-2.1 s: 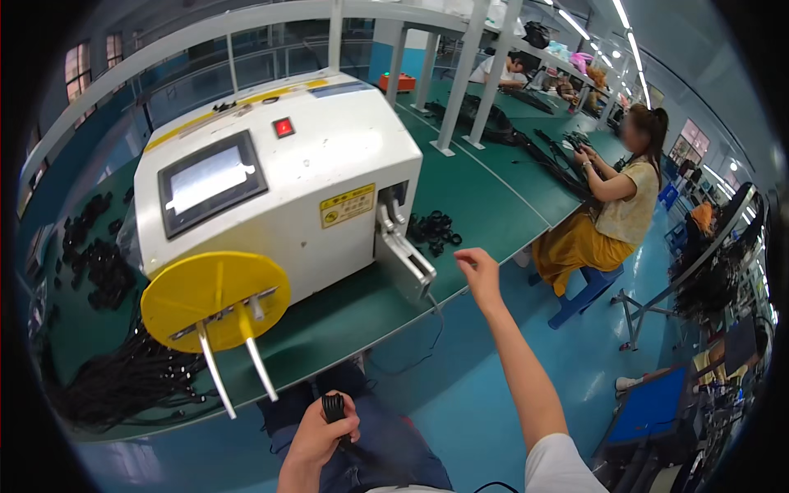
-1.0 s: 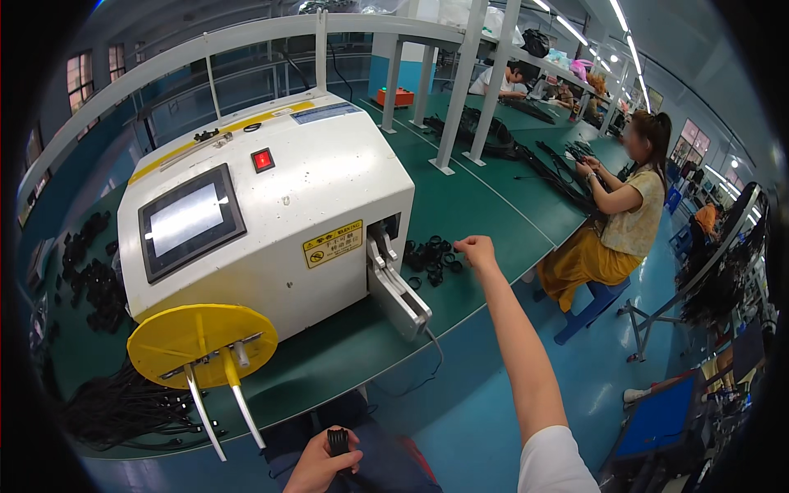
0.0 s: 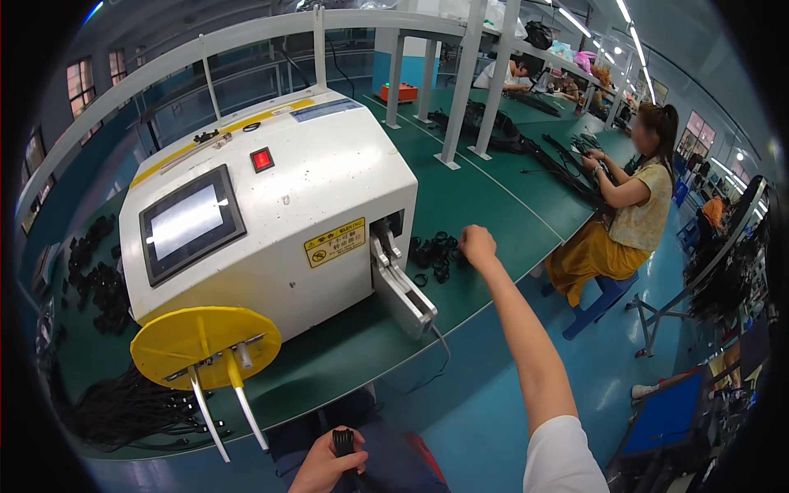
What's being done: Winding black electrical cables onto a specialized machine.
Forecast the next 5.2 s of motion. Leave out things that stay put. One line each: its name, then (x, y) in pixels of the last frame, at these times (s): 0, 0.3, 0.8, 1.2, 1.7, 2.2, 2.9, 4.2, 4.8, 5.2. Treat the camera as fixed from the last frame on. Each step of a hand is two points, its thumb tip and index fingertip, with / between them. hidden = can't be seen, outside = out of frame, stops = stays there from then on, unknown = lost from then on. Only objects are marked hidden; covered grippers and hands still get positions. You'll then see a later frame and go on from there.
coiled black cable: (344, 444) (346, 445) (331, 443) (345, 466) (318, 481) (309, 473) (338, 485) (303, 468) (297, 465) (301, 456)
small black cable band: hidden (461, 247) (475, 229) (360, 443) (336, 461) (330, 456) (336, 454) hidden hidden hidden
left hand: (367, 455)/(360, 443) (368, 457)/(362, 443) (353, 460)/(354, 444) (370, 480)/(369, 445) outside/(348, 475) (332, 491)/(335, 454) outside/(342, 485) (327, 477)/(298, 457) (287, 473)/(276, 433) (294, 465)/(287, 429)
right hand: (463, 243)/(462, 243) (464, 247)/(462, 245) (473, 231)/(472, 230) (373, 444)/(366, 442) (340, 462)/(333, 456) (334, 457)/(328, 451) (334, 446)/(337, 449) (308, 479)/(300, 474) (306, 469)/(300, 468) (306, 472)/(296, 467)

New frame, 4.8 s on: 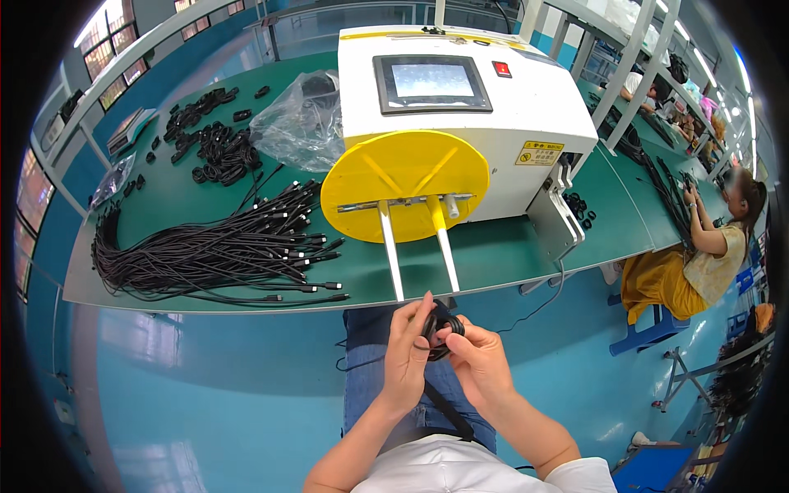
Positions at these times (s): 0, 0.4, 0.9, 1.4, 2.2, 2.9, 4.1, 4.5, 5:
coiled black cable: (440, 333) (440, 328) (445, 333) (441, 338) (427, 351) (405, 341) (403, 334) (386, 340) (402, 352)
left hand: (431, 338)/(430, 296) (428, 336)/(434, 298) (439, 352)/(435, 305) (442, 371)/(424, 342) (414, 335)/(423, 324) (395, 342)/(390, 313) (404, 348)/(414, 325) (365, 321)/(396, 303) (390, 332)/(414, 336)
right hand: (446, 339)/(441, 337) (438, 345)/(430, 339) (455, 335)/(443, 332) (460, 336)/(445, 338) (449, 346)/(433, 346) (410, 348)/(401, 331) (402, 361)/(393, 342) (425, 350)/(424, 326) (411, 346)/(403, 321)

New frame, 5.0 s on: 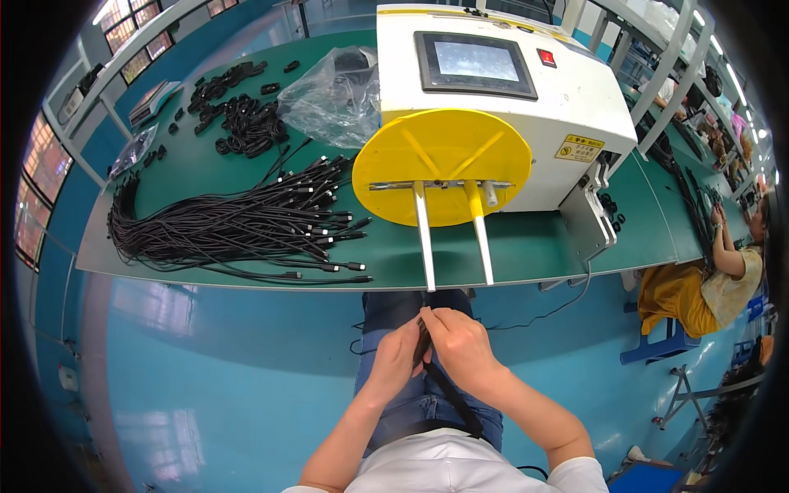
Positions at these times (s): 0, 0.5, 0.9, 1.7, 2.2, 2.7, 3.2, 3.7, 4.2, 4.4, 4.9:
coiled black cable: (422, 341) (423, 342) (424, 323) (377, 317) (392, 320) (395, 318) (378, 312) (384, 310) (399, 314) (398, 311) (397, 298)
left hand: (412, 320)/(436, 326) (431, 338)/(443, 330) (384, 304)/(420, 306) (391, 324)/(382, 287) (401, 329)/(397, 297) (400, 321)/(395, 290) (372, 304)/(372, 276) (372, 304)/(378, 280) (391, 314)/(390, 315) stops
right hand: (431, 336)/(426, 309) (438, 330)/(430, 313) (442, 316)/(442, 304) (412, 324)/(405, 305) (397, 345)/(402, 332) (398, 344)/(400, 336) (419, 313)/(413, 296) (400, 321)/(389, 314) (408, 315)/(393, 319) (407, 313)/(390, 312) (410, 316)/(401, 292)

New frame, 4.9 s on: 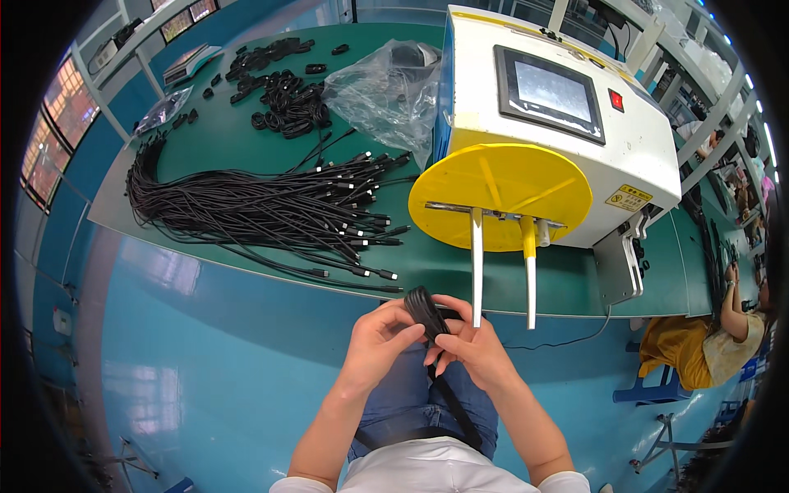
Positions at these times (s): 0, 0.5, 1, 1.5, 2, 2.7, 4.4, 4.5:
coiled black cable: (427, 316) (400, 303) (344, 292) (343, 261) (377, 303) (371, 302) hidden hidden
left hand: (419, 330)/(421, 327) (378, 299)/(405, 287) (338, 288)/(352, 276) (328, 265)/(347, 247) (389, 319)/(378, 275) (382, 312)/(369, 276) (279, 258)/(283, 247) (280, 260)/(284, 248)
right hand: (437, 337)/(430, 309) (418, 341)/(422, 300) (448, 305)/(455, 271) (450, 291)/(451, 269) (407, 309)/(403, 273) (425, 293)/(425, 265) (440, 275)/(435, 262) (440, 276)/(435, 262)

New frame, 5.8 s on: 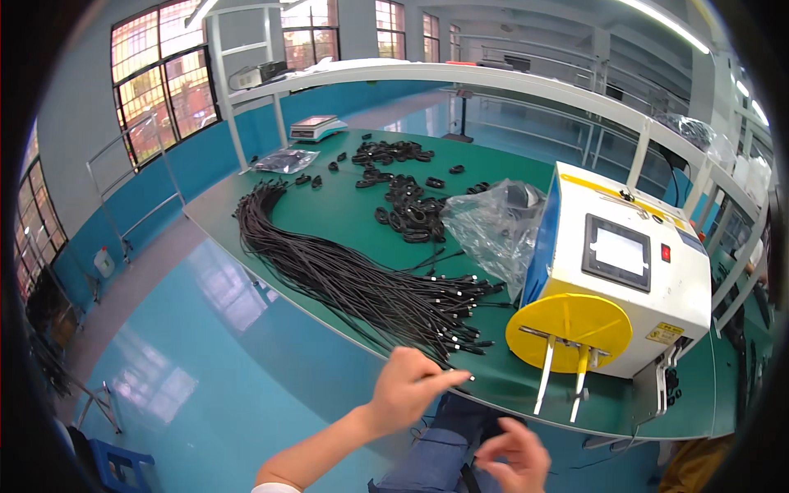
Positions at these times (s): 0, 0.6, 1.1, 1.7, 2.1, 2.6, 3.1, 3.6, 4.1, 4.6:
black cable with silver plugs: (385, 343) (583, 413) (541, 333) (550, 326) (505, 351) (482, 348) (491, 348) (481, 353) (432, 313) (383, 225)
left hand: (437, 380)/(458, 369) (569, 417)/(588, 404) (542, 333)/(546, 326) (552, 328)/(553, 321) (488, 350)/(493, 347) (467, 350)/(468, 346) (467, 351)/(468, 348) (467, 355)/(466, 348) (393, 263)/(396, 261) (374, 95)/(370, 81)
right hand: (471, 454)/(485, 416) (625, 453)/(630, 435) (572, 378)/(577, 371) (576, 366)/(580, 362) (575, 366)/(580, 361) (576, 368)/(580, 363) (592, 375)/(591, 371) (472, 385)/(467, 377) (479, 345)/(470, 345) (483, 336)/(472, 335)

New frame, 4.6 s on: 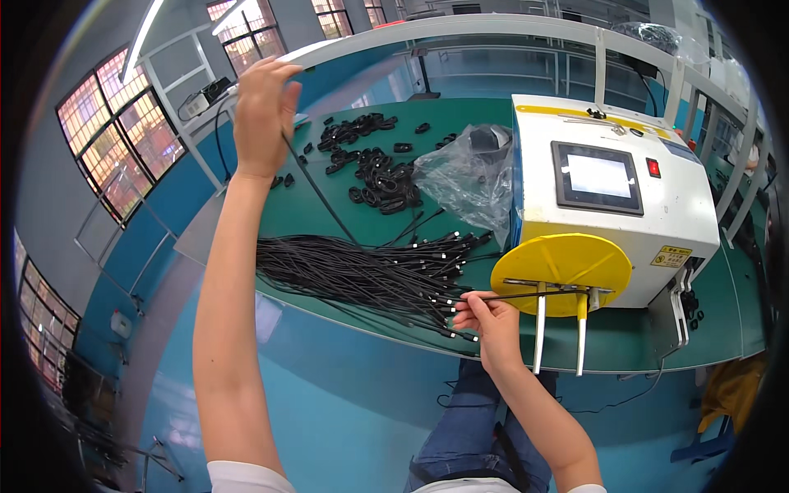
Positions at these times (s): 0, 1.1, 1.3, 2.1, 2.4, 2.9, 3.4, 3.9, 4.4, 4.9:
black cable with silver plugs: (333, 212) (447, 313) (445, 306) (491, 324) (538, 338) (563, 329) (555, 335) (557, 333) (571, 337) (564, 330)
left hand: (289, 87)/(281, 75) (436, 313)/(443, 315) (432, 311)/(437, 311) (442, 328)/(448, 328) (482, 347)/(485, 338) (533, 370)/(552, 346) (518, 363)/(528, 350) (511, 365)/(514, 333) (553, 340)/(567, 299) (544, 334)/(558, 294)
right hand: (473, 296)/(462, 297) (501, 367)/(495, 360) (513, 376)/(506, 371) (516, 386)/(509, 382) (519, 388)/(512, 383) (517, 393)/(510, 388) (576, 366)/(579, 353) (569, 364)/(562, 350) (578, 358)/(573, 345) (569, 308)/(568, 298)

